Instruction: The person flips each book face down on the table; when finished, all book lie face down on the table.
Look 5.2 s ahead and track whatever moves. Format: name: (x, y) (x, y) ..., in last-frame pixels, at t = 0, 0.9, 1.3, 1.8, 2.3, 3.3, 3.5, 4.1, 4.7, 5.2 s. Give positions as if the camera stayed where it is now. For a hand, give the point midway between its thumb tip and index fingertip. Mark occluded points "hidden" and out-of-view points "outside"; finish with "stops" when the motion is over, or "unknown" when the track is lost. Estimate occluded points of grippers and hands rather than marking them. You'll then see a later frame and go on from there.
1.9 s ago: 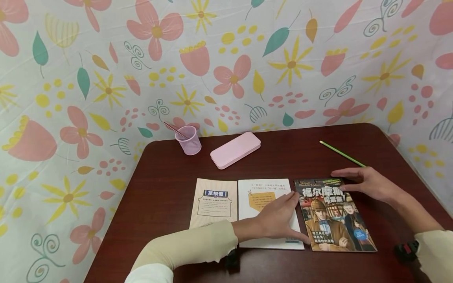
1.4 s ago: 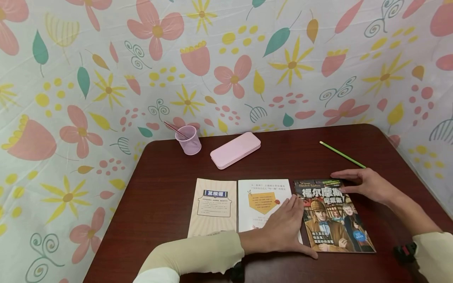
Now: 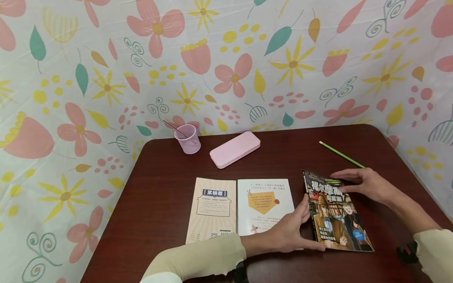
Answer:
black detective book with illustrated front cover: (338, 212) (338, 209) (334, 202) (330, 187) (336, 168) (332, 183) (330, 187) (323, 198) (323, 202) (324, 203)
left hand: (324, 218) (323, 223) (321, 219) (318, 205) (311, 194) (303, 209) (304, 214) (308, 221) (308, 223) (309, 227)
right hand: (343, 183) (343, 180) (345, 173) (359, 158) (366, 148) (359, 152) (355, 157) (347, 166) (342, 169) (336, 167)

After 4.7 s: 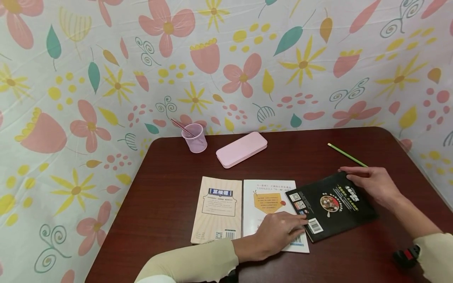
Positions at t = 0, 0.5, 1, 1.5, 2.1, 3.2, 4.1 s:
left hand: (315, 226) (316, 231) (318, 234) (315, 219) (304, 195) (306, 199) (311, 214)
right hand: (351, 172) (345, 170) (342, 170) (345, 171) (363, 189) (367, 200) (367, 196)

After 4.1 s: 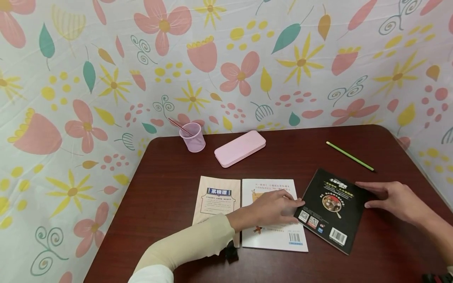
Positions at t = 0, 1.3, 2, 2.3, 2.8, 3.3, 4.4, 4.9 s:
left hand: (309, 213) (320, 234) (322, 237) (322, 238) (321, 234) (308, 219) (242, 198) (233, 204)
right hand: (366, 194) (355, 186) (353, 186) unknown

